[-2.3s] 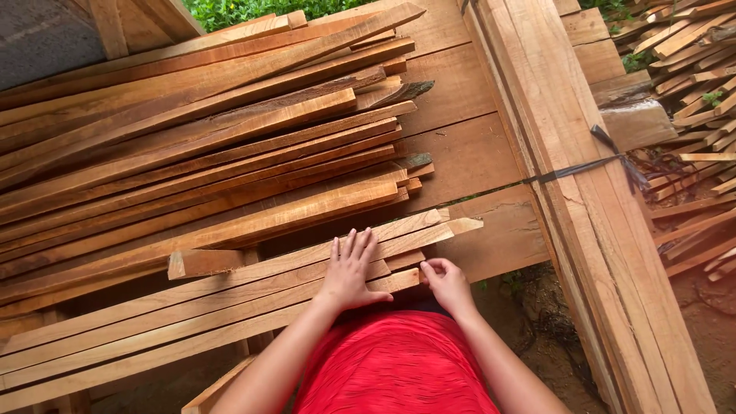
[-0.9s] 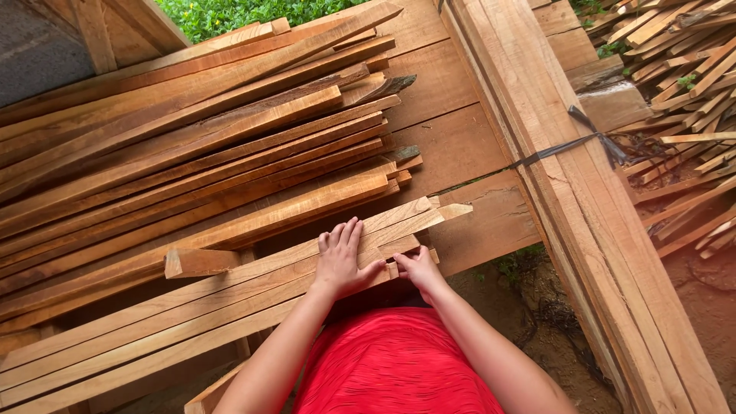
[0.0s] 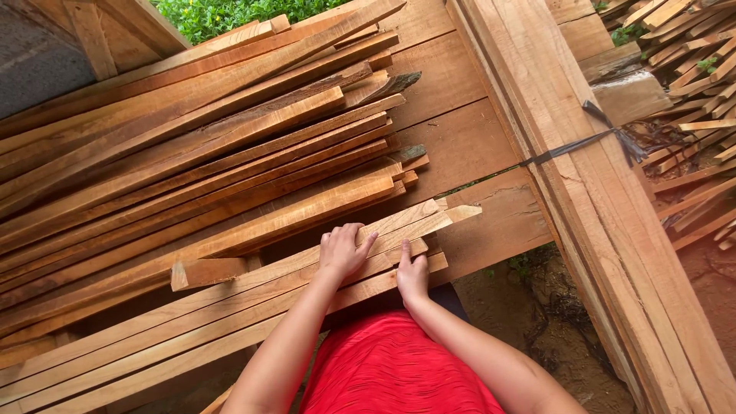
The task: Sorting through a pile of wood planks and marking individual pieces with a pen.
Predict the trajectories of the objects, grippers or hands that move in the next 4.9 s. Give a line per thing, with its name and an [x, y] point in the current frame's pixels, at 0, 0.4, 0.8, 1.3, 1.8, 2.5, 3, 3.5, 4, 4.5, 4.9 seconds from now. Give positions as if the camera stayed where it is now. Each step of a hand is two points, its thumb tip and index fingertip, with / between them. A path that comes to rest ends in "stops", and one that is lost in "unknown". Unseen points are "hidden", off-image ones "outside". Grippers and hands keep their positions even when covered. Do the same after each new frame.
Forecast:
bundle of long pale wooden slats: [224, 317] [221, 318] [233, 311] [250, 310] [268, 304] [260, 305] [264, 305] [268, 301] stops
left hand: [376, 234]/[360, 225] [373, 231]/[360, 226] [373, 228]/[361, 227] [377, 238]/[356, 230] [409, 288]/[390, 228] [400, 294]/[393, 235] [391, 233]/[362, 220] [407, 230]/[375, 237] [413, 221]/[388, 228] [417, 223]/[393, 225] [416, 221]/[400, 212]
right hand: [404, 241]/[406, 260] [404, 240]/[410, 254] [456, 221]/[458, 239] [485, 210]/[490, 213] [482, 217]/[478, 215] [473, 222]/[442, 241] [488, 187]/[487, 188] [424, 191]/[443, 215] [411, 196]/[442, 226] [402, 200]/[429, 224] [402, 196]/[427, 225]

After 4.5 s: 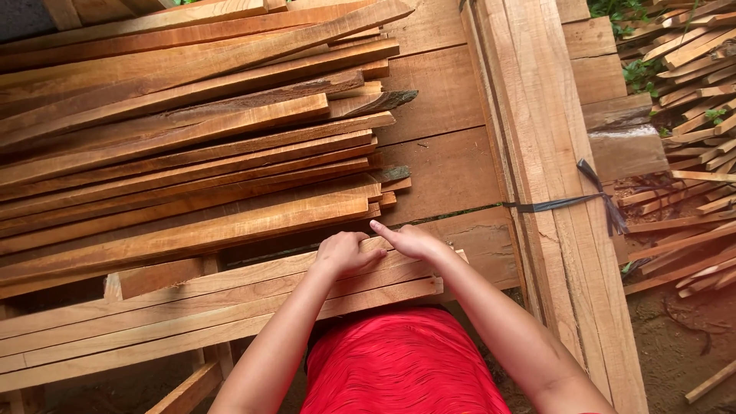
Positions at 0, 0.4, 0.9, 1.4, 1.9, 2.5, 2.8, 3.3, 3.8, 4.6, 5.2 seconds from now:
bundle of long pale wooden slats: [219, 308] [216, 310] [218, 312] [215, 309] [213, 310] [214, 309] [216, 309] [211, 309] [205, 311] [207, 315] [199, 314]
left hand: [385, 254]/[362, 248] [384, 254]/[372, 237] [366, 257]/[351, 243] [374, 256]/[353, 243] [379, 250]/[357, 242] [385, 258]/[357, 250] [383, 254]/[355, 250] [376, 252]/[353, 244] stops
right hand: [376, 225]/[401, 248] [378, 219]/[400, 247] [378, 218]/[400, 238] [423, 194]/[419, 213] [430, 190]/[419, 221] [410, 196]/[398, 226] [401, 196]/[396, 221] [398, 194]/[383, 220] [421, 198]/[422, 204] [443, 208]/[423, 236] [408, 206]/[401, 230]

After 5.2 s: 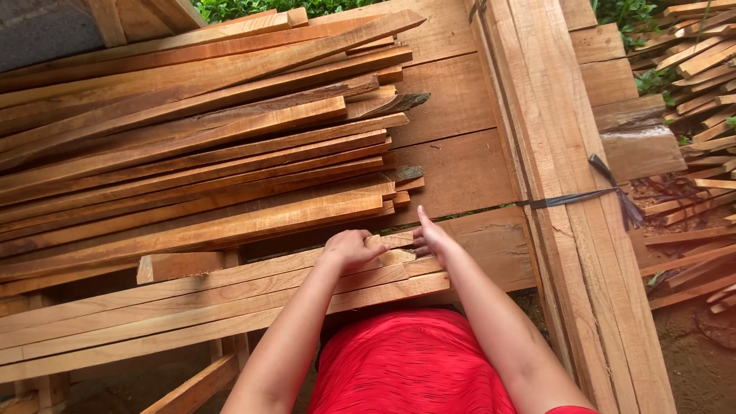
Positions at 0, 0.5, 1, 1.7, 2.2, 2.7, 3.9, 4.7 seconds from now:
left hand: [388, 248]/[369, 239] [388, 250]/[363, 247] [387, 249]/[368, 239] [387, 252]/[369, 243] [388, 247]/[372, 237] [387, 250]/[370, 240] [383, 252]/[370, 237] [365, 311]/[360, 240]
right hand: [421, 206]/[414, 231] [412, 211]/[390, 234] [431, 203]/[414, 224] [461, 230]/[437, 244] [448, 246]/[434, 221] [454, 228]/[423, 244] [426, 228]/[407, 237] [411, 226]/[396, 228]

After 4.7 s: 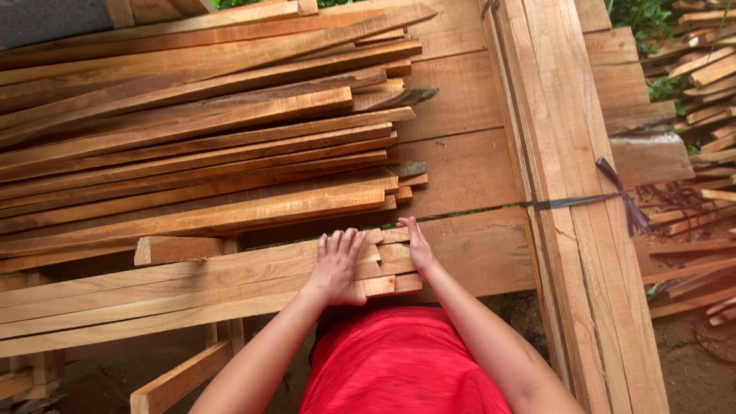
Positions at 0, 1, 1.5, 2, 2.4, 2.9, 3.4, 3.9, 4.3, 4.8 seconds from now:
bundle of long pale wooden slats: [219, 289] [224, 289] [241, 288] [237, 292] [241, 288] [235, 285] [241, 284] [238, 284] [232, 289] [233, 288]
left hand: [364, 301]/[361, 231] [383, 296]/[386, 228] [435, 297]/[439, 225] [418, 258]/[398, 235] [413, 255]/[394, 232] [414, 252]/[395, 229] [402, 231]/[399, 231] [405, 228]/[400, 226] [405, 231]/[401, 227] [414, 254]/[399, 226]
right hand: [414, 219]/[399, 221] [418, 215]/[397, 217] [470, 184]/[443, 192] [417, 187]/[418, 207] [414, 186]/[414, 213] [399, 180]/[392, 201] [403, 178]/[405, 191] [441, 173]/[434, 194] [416, 190]/[406, 216] [410, 191]/[399, 217]

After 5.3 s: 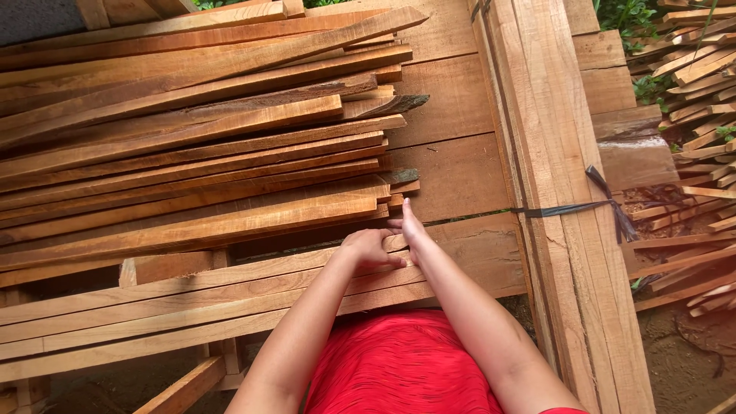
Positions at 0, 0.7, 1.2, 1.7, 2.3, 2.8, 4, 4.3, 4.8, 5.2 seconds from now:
left hand: [405, 268]/[396, 233] [403, 284]/[388, 236] [404, 282]/[390, 239] [404, 282]/[390, 241] [406, 281]/[390, 237] [404, 280]/[389, 238] [404, 271]/[387, 234] [402, 258]/[384, 238] [396, 246]/[388, 238] [392, 243]/[388, 239]
right hand: [408, 198]/[393, 217] [417, 214]/[403, 236] [411, 215]/[390, 233] [415, 216]/[393, 232] [459, 220]/[433, 236] [459, 236]/[424, 247] [432, 229]/[397, 238] [427, 227]/[393, 235] [436, 221]/[398, 223] [426, 216]/[396, 222]

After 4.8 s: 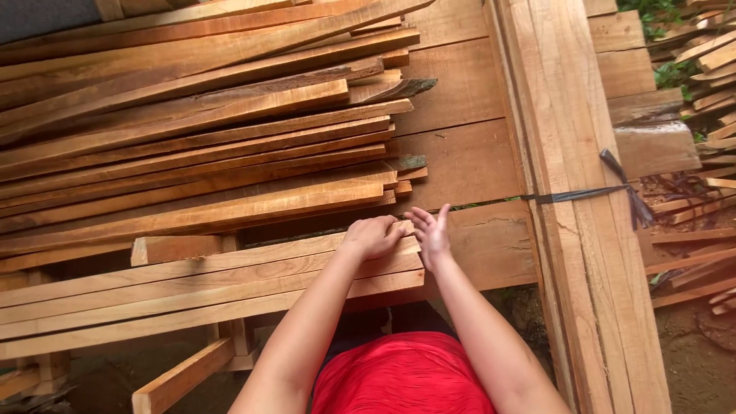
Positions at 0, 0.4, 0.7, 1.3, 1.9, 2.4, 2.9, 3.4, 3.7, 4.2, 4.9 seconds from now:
bundle of long pale wooden slats: [219, 289] [221, 288] [221, 288] [217, 291] [220, 288] [208, 296] [110, 320] [91, 316] [70, 324] [78, 314] [65, 319]
left hand: [405, 230]/[397, 223] [400, 227]/[396, 223] [401, 228]/[394, 229] [395, 253]/[388, 218] [395, 229]/[394, 222] [367, 246]/[365, 230] [164, 311]/[175, 284] [151, 346]/[118, 301] [125, 346]/[88, 302] [86, 349]/[56, 300] [83, 343]/[69, 300]
right hand: [446, 206]/[407, 210] [435, 201]/[405, 208] [434, 193]/[406, 202] [413, 237]/[416, 233] [406, 239]/[409, 238] [429, 216]/[416, 215] [249, 305]/[263, 267] [239, 302]/[258, 274] [128, 312]/[159, 277] [100, 352]/[95, 295] [77, 352]/[81, 296]

